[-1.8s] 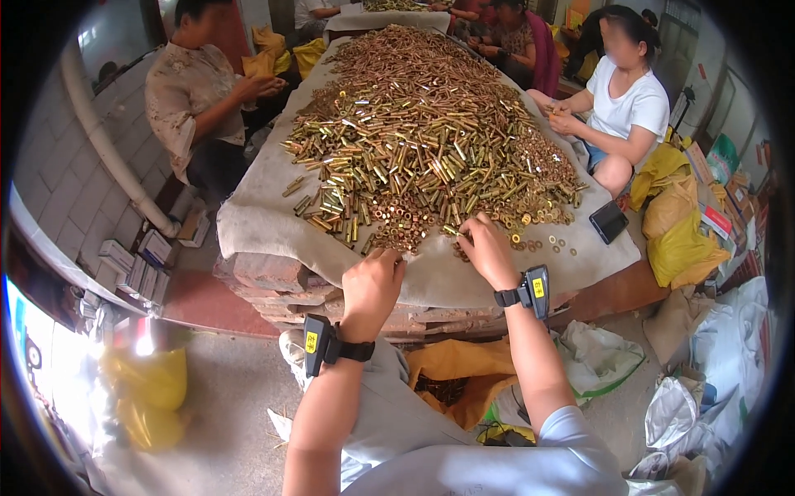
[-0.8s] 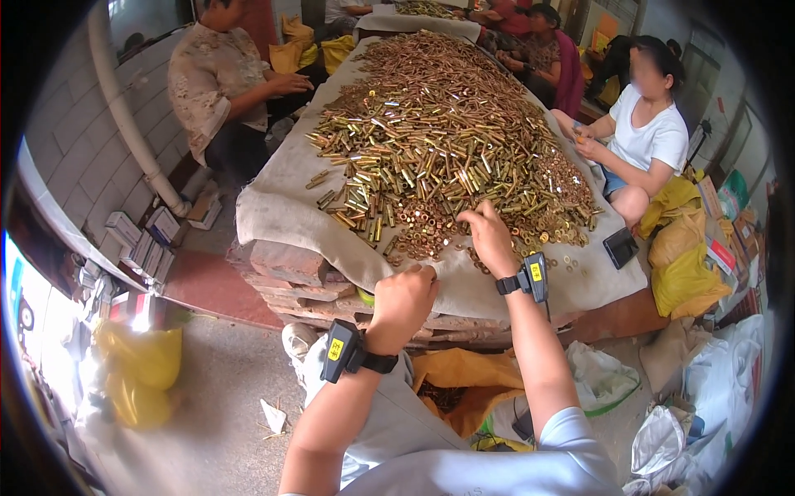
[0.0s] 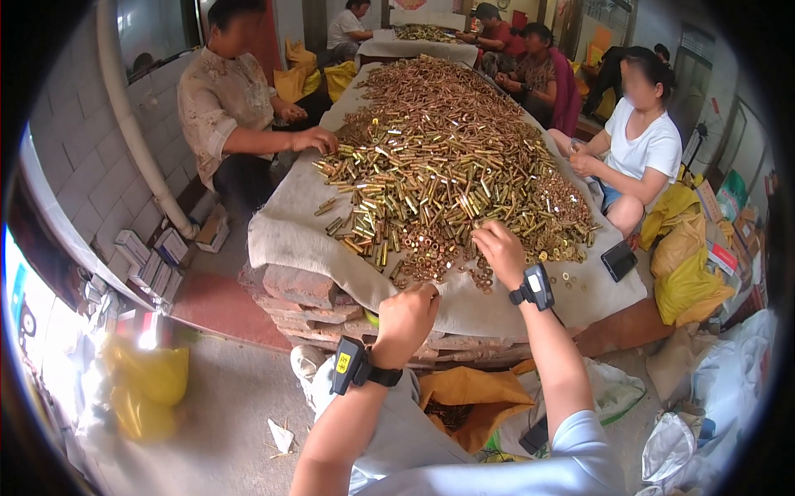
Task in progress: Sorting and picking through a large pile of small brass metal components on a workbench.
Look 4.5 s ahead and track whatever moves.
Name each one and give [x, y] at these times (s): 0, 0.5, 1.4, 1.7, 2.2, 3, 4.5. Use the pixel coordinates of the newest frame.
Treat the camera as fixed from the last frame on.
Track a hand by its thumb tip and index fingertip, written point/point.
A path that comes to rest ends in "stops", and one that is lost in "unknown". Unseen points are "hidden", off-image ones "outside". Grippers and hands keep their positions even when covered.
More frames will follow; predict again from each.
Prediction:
brass sleeve anchor bolt: hidden [455, 291] [452, 322] [456, 309] [452, 309] [450, 306] [459, 302]
left hand: [437, 298]/[430, 297] [453, 306]/[451, 297] [462, 327]/[466, 313] [456, 323]/[467, 309] [455, 319]/[464, 316] [453, 316]/[459, 313] [462, 315]/[468, 310]
right hand: [477, 241]/[477, 237] [467, 284]/[460, 281] [460, 322]/[455, 317] [457, 317]/[467, 316] [480, 275]/[483, 270] [466, 300]/[466, 291] [461, 304]/[462, 296]

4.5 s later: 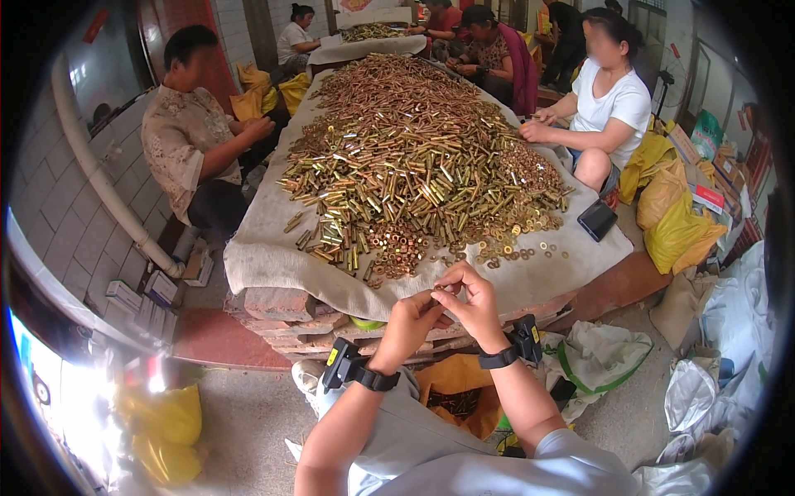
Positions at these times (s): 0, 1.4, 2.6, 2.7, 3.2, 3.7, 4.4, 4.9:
brass sleeve anchor bolt: [436, 293] [428, 290] [465, 347] [468, 351] hidden hidden hidden hidden
left hand: [442, 305]/[448, 299] [434, 298]/[438, 294] [465, 349]/[469, 345] [472, 361]/[475, 358] [452, 327]/[453, 318] [445, 315]/[447, 309] [436, 305]/[438, 300] [432, 292]/[427, 277]
right hand: [437, 295]/[437, 286] [445, 296]/[440, 280] [468, 333]/[479, 330] [472, 342]/[485, 338] [484, 325]/[490, 322] [443, 234]/[450, 229] [424, 214]/[423, 212] [440, 273]/[435, 267]

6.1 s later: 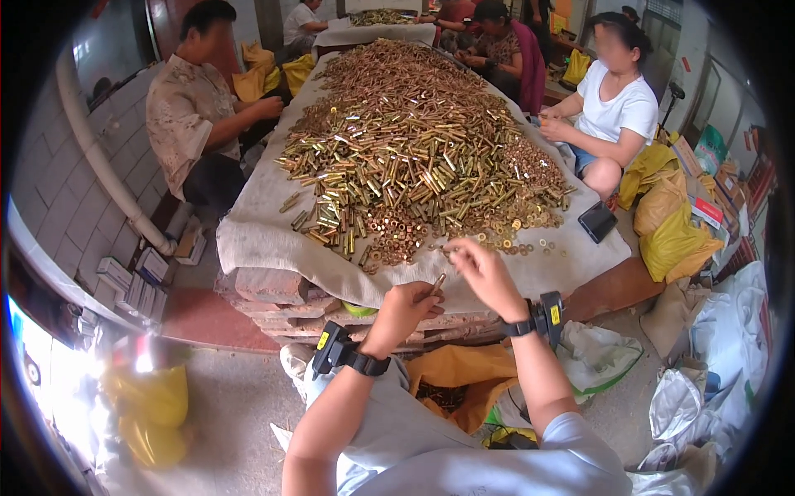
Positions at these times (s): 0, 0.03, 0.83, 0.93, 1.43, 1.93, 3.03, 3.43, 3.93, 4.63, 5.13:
brass sleeve anchor bolt: [437, 284] [438, 284] [429, 275] [425, 274] [424, 274] [431, 272] [440, 281] [441, 281] [442, 277] [433, 271] [464, 330]
left hand: [437, 300]/[440, 294] [436, 299]/[439, 293] [427, 290]/[432, 283] [426, 289]/[431, 283] [423, 288]/[428, 282] [429, 284]/[431, 283] [442, 286]/[442, 284] [442, 285]/[443, 285] [443, 286]/[442, 285] [433, 281]/[430, 276] [454, 333]/[452, 324]
right hand: [451, 262]/[449, 252] [454, 251]/[452, 243] [458, 266]/[458, 257] [457, 265]/[459, 257] [459, 263]/[462, 257] [446, 271]/[445, 261] [444, 272]/[439, 259] [443, 272]/[440, 260] [446, 278]/[445, 261] [464, 276]/[454, 256] [471, 334]/[480, 328]

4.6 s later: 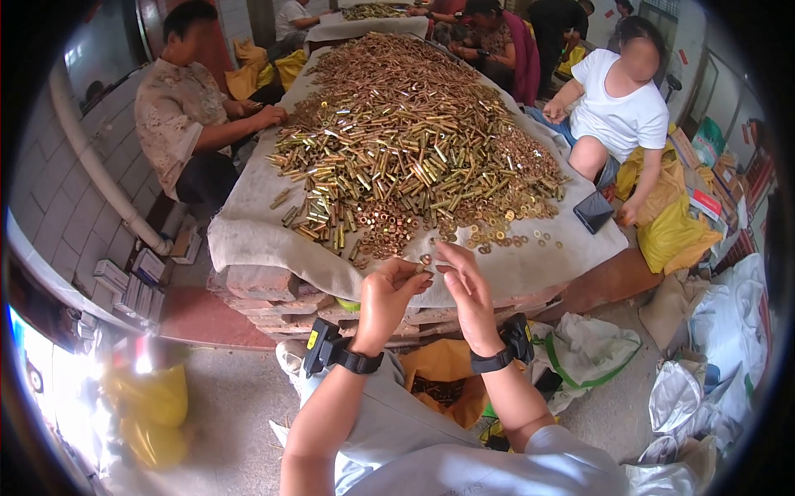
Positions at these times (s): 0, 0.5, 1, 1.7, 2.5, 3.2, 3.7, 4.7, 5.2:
brass sleeve anchor bolt: [421, 265] [455, 324] hidden hidden hidden hidden hidden hidden hidden
brass sleeve anchor bolt: hidden hidden hidden hidden hidden [420, 255] [438, 261] [418, 262] [407, 255]
left hand: [422, 275]/[418, 270] [444, 328]/[442, 319] [443, 355]/[439, 339] [441, 336]/[430, 322] [436, 326]/[431, 313] [413, 272]/[410, 263] [405, 266]/[408, 264] [418, 278]/[415, 281] [407, 270]/[404, 275]
right hand: [452, 270]/[442, 249] [462, 328]/[471, 322] [474, 304]/[486, 302] [453, 184]/[455, 181] [426, 182]/[432, 176] [428, 272]/[426, 263] [465, 257]/[458, 251] [452, 240]/[452, 235] [444, 241]/[445, 233]

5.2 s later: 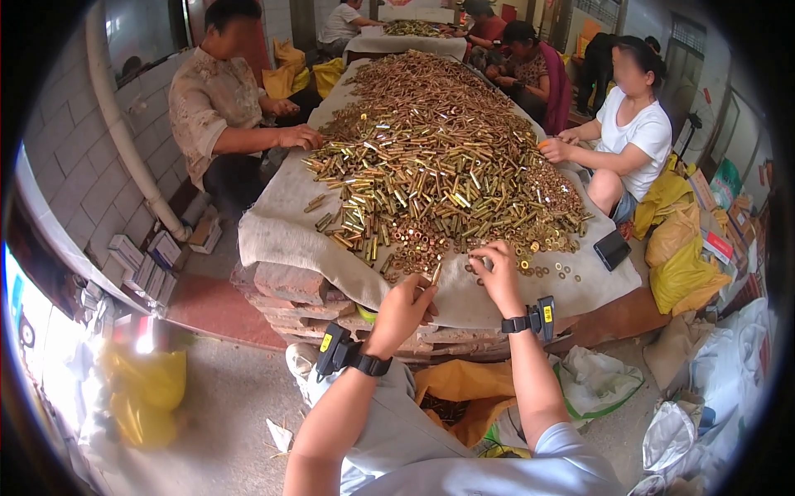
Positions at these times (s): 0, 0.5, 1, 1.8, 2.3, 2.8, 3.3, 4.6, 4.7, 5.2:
brass sleeve anchor bolt: [436, 274] [437, 274] [446, 280] [457, 281] [461, 287] [463, 284] [451, 273] [495, 350] [494, 355] hidden
left hand: [435, 288]/[431, 293] [435, 289]/[431, 294] [440, 293]/[436, 295] [451, 292]/[449, 293] [457, 295]/[454, 296] [456, 295]/[453, 295] [447, 287]/[444, 287] [480, 348]/[479, 339] [477, 353]/[480, 341] [467, 373]/[463, 355]
right hand: [469, 264]/[472, 256] [472, 272]/[470, 264] [458, 276]/[453, 266] [462, 276]/[460, 268] [466, 278]/[466, 257] [473, 278]/[473, 263] [480, 283]/[467, 263] [504, 337]/[503, 361] [504, 349]/[501, 370] [496, 333]/[497, 330]

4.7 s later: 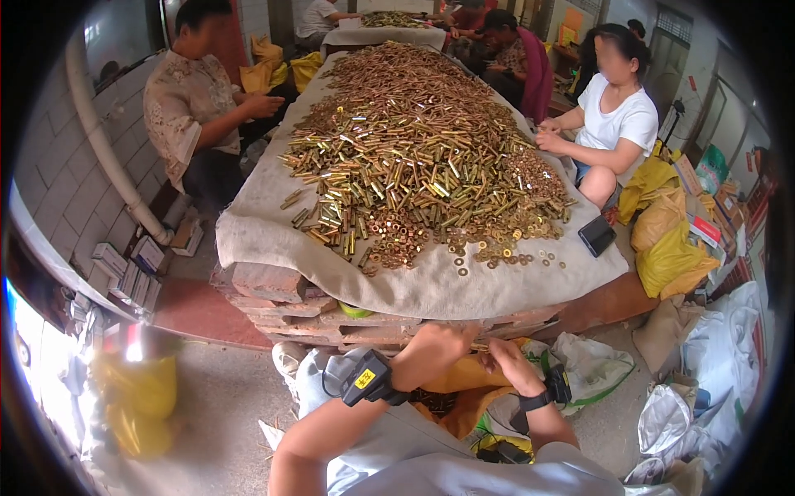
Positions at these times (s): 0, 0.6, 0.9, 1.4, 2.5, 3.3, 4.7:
brass sleeve anchor bolt: hidden hidden hidden hidden [449, 267] [428, 284] [423, 277]
left hand: [462, 345]/[464, 333] [453, 365]/[447, 347] [444, 359]/[440, 344] [441, 334]/[435, 320] [419, 287]/[420, 281] [428, 300]/[430, 291] [426, 289]/[427, 287]
right hand: [489, 340]/[487, 361] [480, 323]/[481, 320] [453, 222]/[450, 213] [436, 199]/[435, 194] [457, 263]/[457, 246] [453, 242]/[453, 237] [465, 251]/[466, 242]

